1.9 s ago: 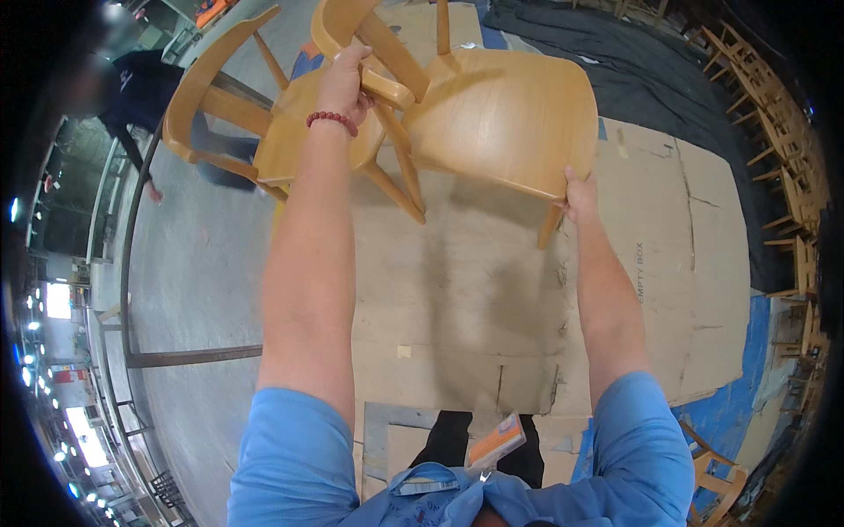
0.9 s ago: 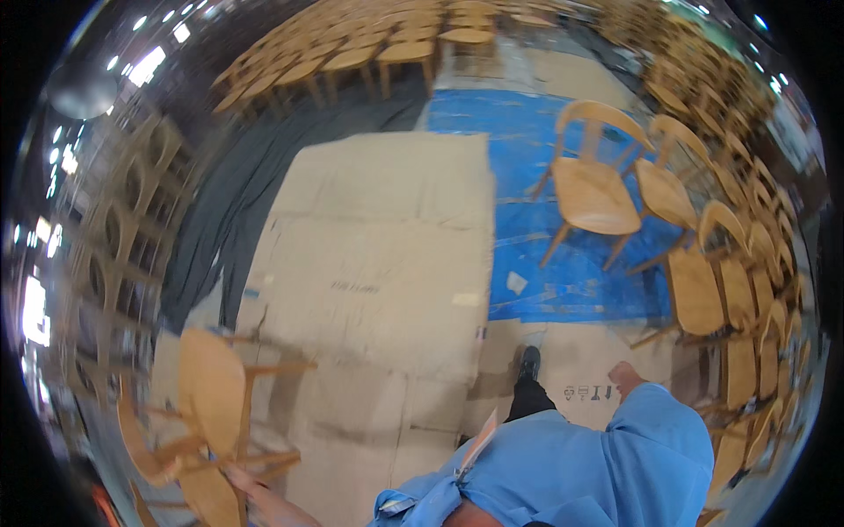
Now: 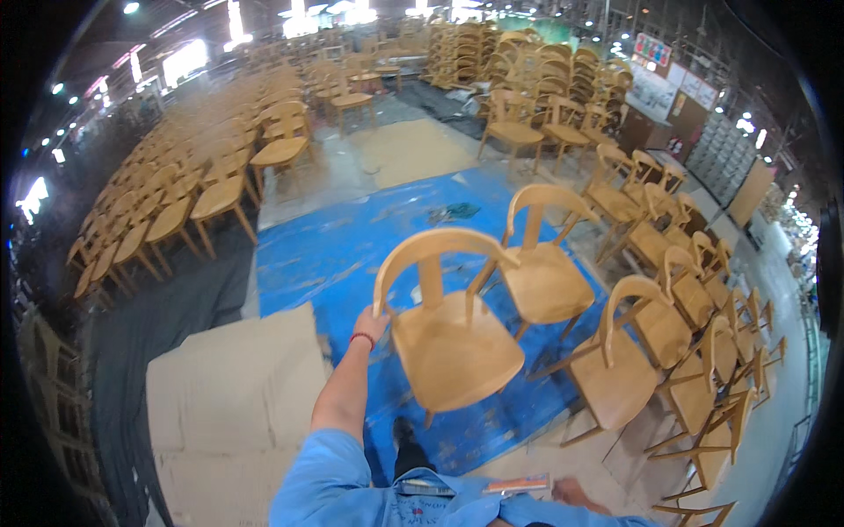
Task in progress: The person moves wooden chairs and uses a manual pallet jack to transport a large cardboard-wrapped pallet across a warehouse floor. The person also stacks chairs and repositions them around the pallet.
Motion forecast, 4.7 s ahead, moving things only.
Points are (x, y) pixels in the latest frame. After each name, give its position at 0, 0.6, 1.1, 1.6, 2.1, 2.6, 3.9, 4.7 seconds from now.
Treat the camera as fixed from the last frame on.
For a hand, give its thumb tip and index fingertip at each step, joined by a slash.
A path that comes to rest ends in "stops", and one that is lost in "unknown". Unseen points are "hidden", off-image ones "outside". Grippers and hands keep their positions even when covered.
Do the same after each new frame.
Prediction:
light wooden chair with curved back: (451, 336) (438, 348) (461, 383) (314, 422) outside outside outside outside
left hand: (387, 314)/(374, 309) (381, 335)/(377, 332) (432, 445)/(412, 426) (372, 520)/(354, 505) outside outside outside (396, 397)/(390, 401)
right hand: (546, 480)/(547, 483) (511, 354)/(499, 367) (516, 301)/(469, 300) (215, 401)/(201, 399) unknown

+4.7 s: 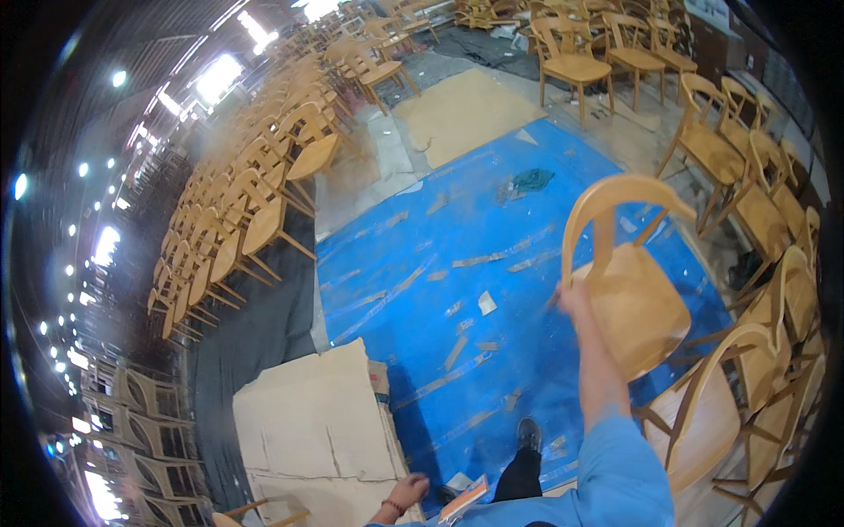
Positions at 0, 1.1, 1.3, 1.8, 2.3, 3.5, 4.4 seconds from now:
light wooden chair with curved back: (630, 296) (469, 433) (404, 452) (225, 494) (222, 497) (219, 491) (219, 491)
left hand: (428, 485)/(427, 482) (389, 504)/(390, 495) (342, 524)/(342, 514) outside outside (264, 520)/(264, 517) (449, 456)/(449, 451)
right hand: (546, 291)/(550, 295) (547, 358)/(554, 363) (459, 346)/(475, 347) (203, 407)/(209, 402) (250, 471)/(239, 457) (452, 464)/(462, 460) (635, 421)/(651, 413)

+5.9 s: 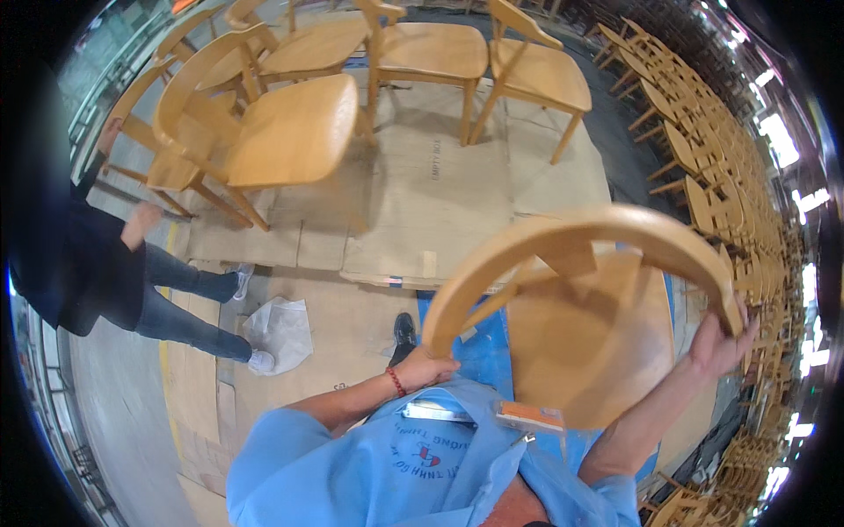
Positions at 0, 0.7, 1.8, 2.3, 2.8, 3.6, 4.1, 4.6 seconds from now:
light wooden chair with curved back: (587, 323) (430, 153) (414, 140) (422, 138) stops
left hand: (461, 366)/(454, 367) (400, 210)/(397, 217) (306, 188)/(318, 202) (246, 180)/(246, 183) (197, 155)/(195, 158) (307, 267)/(318, 263) (225, 354)/(229, 350) (185, 397)/(184, 393)
right hand: (756, 329)/(747, 319) (530, 68)/(533, 59) (497, 185)/(513, 184) (392, 266)/(396, 269) (318, 183)/(339, 176) (398, 319)/(395, 323) (341, 372)/(347, 366) (222, 326)/(230, 322)

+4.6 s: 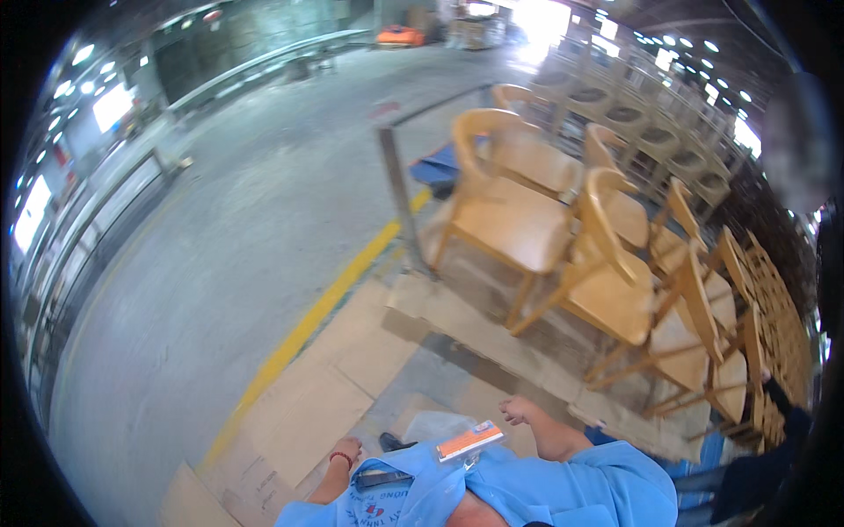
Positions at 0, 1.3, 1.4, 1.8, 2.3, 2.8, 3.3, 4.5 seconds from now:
cardboard-covered pallet cart with metal handle: (567, 329) (567, 329) (567, 329) (408, 152) (410, 127) (379, 140) (326, 126) (214, 131)
left hand: (363, 454)/(361, 449) (230, 226)/(232, 230) (232, 215)/(233, 219) (311, 131)/(313, 132) (415, 114)/(417, 119) (394, 112)/(394, 117) (342, 113)/(349, 123) (231, 116)/(237, 120)
right hand: (497, 408)/(495, 406) (425, 140)/(432, 147) (423, 138)/(431, 145) (408, 158)/(417, 163) (373, 144)/(376, 147) (352, 143)/(354, 146) (294, 147)/(300, 149) (194, 146)/(197, 147)

